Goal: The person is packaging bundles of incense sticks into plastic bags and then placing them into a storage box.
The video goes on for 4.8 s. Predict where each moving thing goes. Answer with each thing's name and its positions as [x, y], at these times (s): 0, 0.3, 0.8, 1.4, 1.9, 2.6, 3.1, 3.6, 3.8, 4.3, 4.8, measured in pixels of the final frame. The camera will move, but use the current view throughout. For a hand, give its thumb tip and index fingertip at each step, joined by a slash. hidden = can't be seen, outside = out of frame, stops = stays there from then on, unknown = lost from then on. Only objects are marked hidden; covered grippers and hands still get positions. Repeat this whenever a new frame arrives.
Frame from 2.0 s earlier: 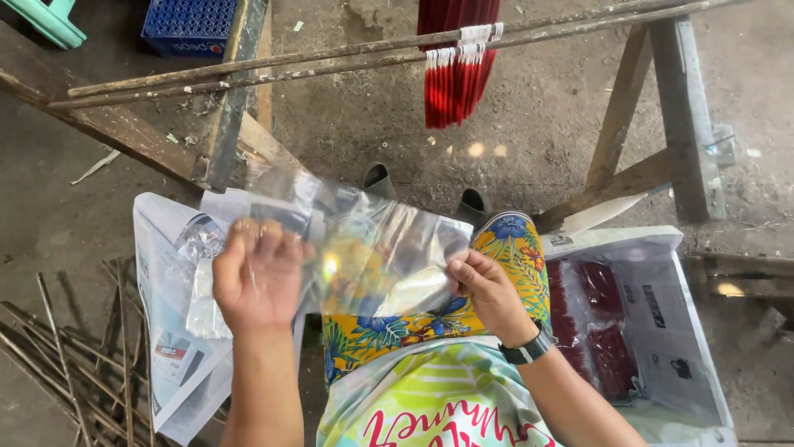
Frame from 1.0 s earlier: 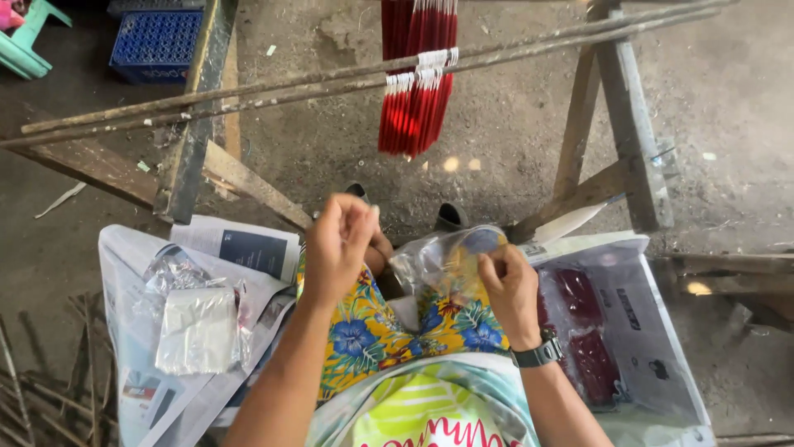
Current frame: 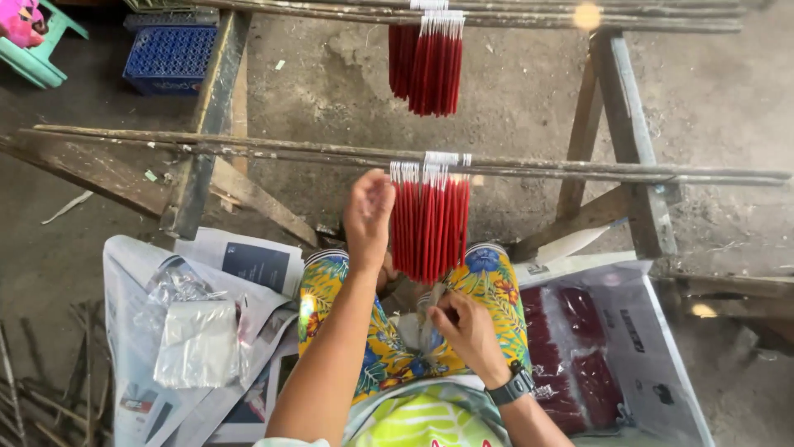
clear plastic bag: [424, 318] [424, 319] [416, 322] [453, 304] [432, 322] [430, 323] [426, 314] [416, 292] [412, 291] [410, 288] [410, 274]
bundle of red sticks: [417, 223] [413, 184] [424, 216] [435, 234] [436, 235] [434, 232] [424, 226] [421, 216] [420, 216] [419, 219] [420, 210]
bundle of red sticks: [452, 214] [439, 158] stops
long thin wooden rod: [407, 156] [406, 138] stops
left hand: [388, 193]/[379, 178] [409, 174]/[407, 179] [438, 186]/[449, 177] [453, 252]/[465, 229] [454, 257]/[462, 232] [453, 241]/[456, 218] [449, 239]/[441, 218] [402, 239]/[417, 239] [403, 251]/[417, 239] [402, 253]/[409, 243] [404, 241]/[406, 235]
right hand: [434, 309]/[443, 323] [434, 307]/[450, 322] [436, 309]/[447, 324] [471, 272]/[469, 277] [448, 287]/[448, 289] [446, 283]/[441, 279] [450, 287]/[451, 288] [448, 259]/[446, 258] [442, 256]/[439, 254] [431, 254]/[430, 253] [425, 243]/[424, 242]

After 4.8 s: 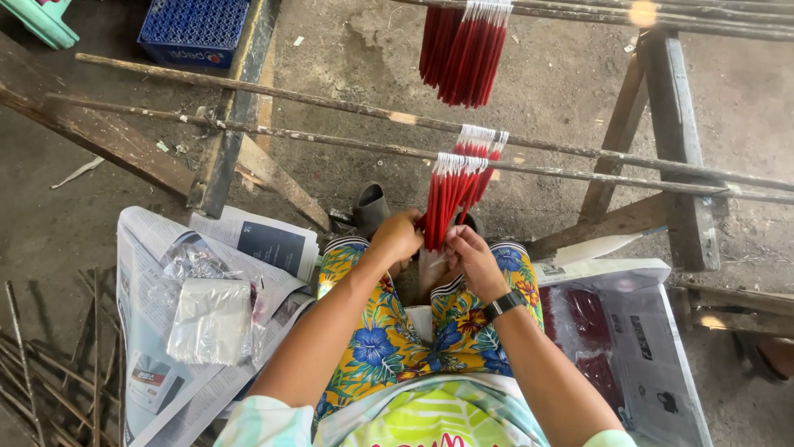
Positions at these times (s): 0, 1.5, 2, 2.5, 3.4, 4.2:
clear plastic bag: [432, 266] [447, 274] [446, 299] [446, 284] [441, 273] [429, 256]
left hand: [428, 232]/[429, 227] [464, 236]/[477, 219] [469, 219]/[475, 206] [472, 218]/[473, 204] [432, 225]/[446, 225] [426, 229]/[434, 200]
right hand: [448, 236]/[448, 235] [462, 258]/[460, 257] [462, 263]/[457, 261] [469, 266]/[468, 267] [473, 241]/[471, 240] [445, 236]/[442, 222]

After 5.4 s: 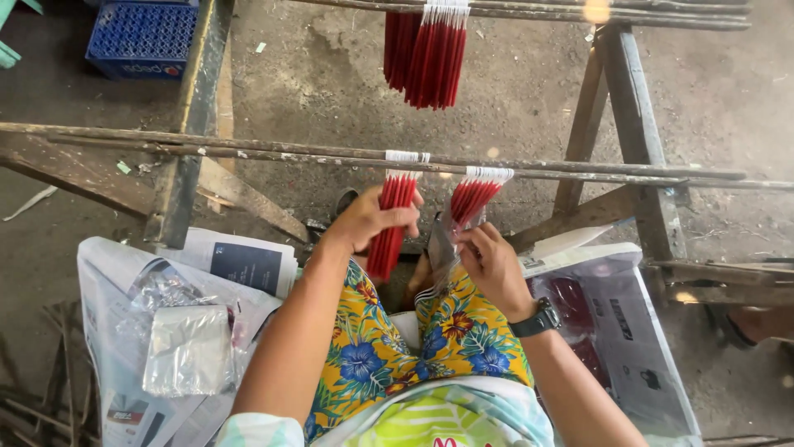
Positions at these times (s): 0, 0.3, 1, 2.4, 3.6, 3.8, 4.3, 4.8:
clear plastic bag: [444, 248] [449, 247] hidden [456, 258] [424, 426] outside [443, 438] [451, 409]
bundle of red sticks: [473, 201] [471, 200] [467, 197] [481, 194] [433, 413] outside [448, 440] [455, 415]
bundle of red sticks: [393, 219] [407, 221] [415, 193] [445, 192] [411, 416] outside [438, 435] [445, 404]
long thin wooden rod: [403, 165] [403, 165] [403, 165] [410, 163] outside outside outside outside
long thin wooden rod: [372, 154] [372, 154] [372, 154] [376, 146] outside [341, 426] outside outside
left hand: [418, 219]/[419, 212] [432, 222]/[434, 206] [438, 177]/[424, 178] [418, 182]/[401, 145] [356, 444]/outside [313, 444]/[322, 438] outside outside
right hand: [462, 247]/[458, 241] [449, 256]/[444, 249] [438, 275]/[430, 254] [464, 213]/[458, 214] outside [418, 445]/[427, 426] [472, 404]/[478, 392] [473, 359]/[470, 356]

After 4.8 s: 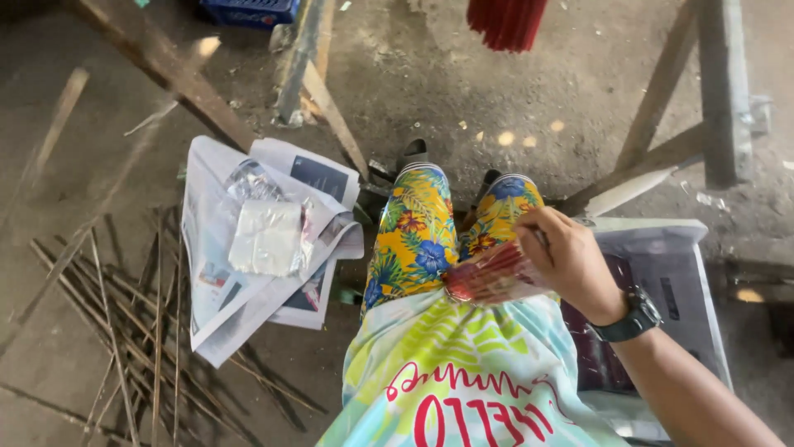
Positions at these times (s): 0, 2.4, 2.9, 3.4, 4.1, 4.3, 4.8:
clear plastic bag: [496, 273] [576, 316] [581, 299] [553, 301] hidden hidden hidden
bundle of red sticks: [499, 278] [576, 316] [581, 299] [553, 301] hidden hidden hidden
bundle of red sticks: [491, 266] [576, 312] [580, 295] [552, 296] hidden hidden hidden
bundle of red sticks: [509, 21] [509, 21] [509, 21] [509, 21] [509, 21] [511, 2] [515, 139]
bundle of red sticks: hidden hidden hidden hidden hidden outside [493, 114]
long thin wooden rod: hidden hidden hidden hidden outside outside [449, 62]
long thin wooden rod: hidden hidden hidden hidden outside outside [448, 52]
right hand: [522, 231]/[519, 231] [598, 314]/[591, 312] [611, 293]/[607, 288] [561, 313]/[553, 312] [570, 268]/[563, 262] [574, 245]/[573, 235] [538, 99]/[545, 68]

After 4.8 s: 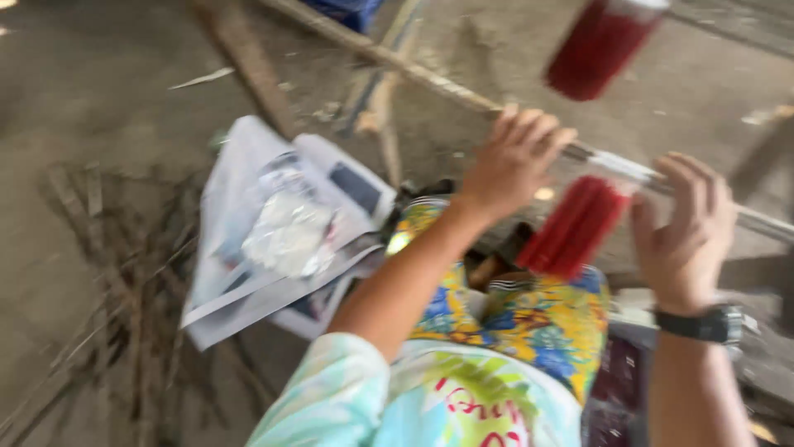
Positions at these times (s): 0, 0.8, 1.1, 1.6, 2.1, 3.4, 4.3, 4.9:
clear plastic bag: hidden [298, 236] [295, 236] [300, 200] [283, 168] [476, 281] [523, 299] [605, 281]
bundle of red sticks: [577, 223] [583, 223] [585, 196] [581, 222] [599, 178] [618, 198] stops
bundle of red sticks: [573, 205] [574, 207] [576, 184] [572, 208] [590, 168] [615, 180] stops
long thin wooden rod: [546, 144] [540, 138] [546, 140] [574, 150] [567, 152] [638, 163] stops
long thin wooden rod: [548, 135] [542, 129] [548, 131] [576, 141] [569, 143] [618, 141] stops
left hand: [550, 192]/[564, 141] [276, 245]/[276, 249] [271, 203]/[269, 198] [287, 139]/[282, 146] [269, 112]/[251, 135] [439, 256]/[438, 263] [552, 322]/[531, 316] [589, 183]/[581, 174]
right hand: [633, 214]/[648, 185] [626, 196]/[642, 177] [619, 190]/[638, 176] [628, 191]/[647, 172] [619, 204]/[646, 177] [536, 305]/[524, 303] [567, 304]/[563, 326] [638, 302]/[653, 303]

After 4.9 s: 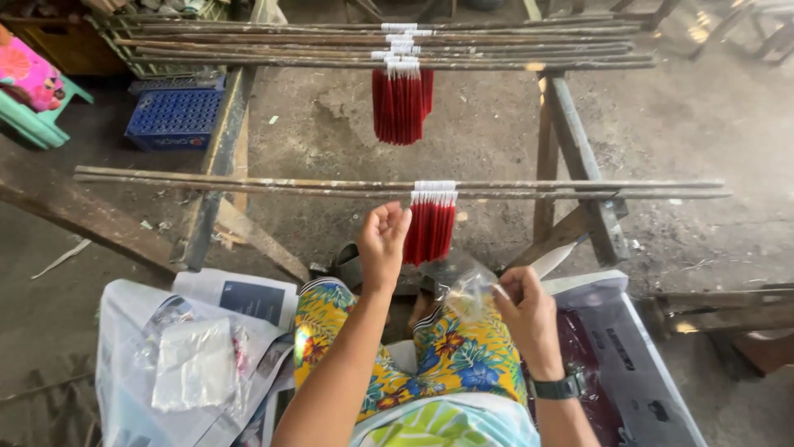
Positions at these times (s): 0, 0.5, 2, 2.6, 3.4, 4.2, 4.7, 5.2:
clear plastic bag: [465, 286] [453, 295] [461, 300] [429, 315] [451, 277] [439, 282] stops
bundle of red sticks: [431, 226] [435, 222] [436, 254] [411, 245] [406, 241] stops
left hand: [407, 218]/[400, 212] [417, 203]/[411, 198] [455, 237]/[453, 225] [432, 234]/[428, 222] [417, 235]/[412, 221] [416, 246]/[416, 230] stops
right hand: [495, 291]/[504, 286] [489, 289]/[493, 295] [459, 281]/[459, 274] [439, 277]/[437, 272] [424, 290]/[430, 287] [415, 299]/[421, 296] stops

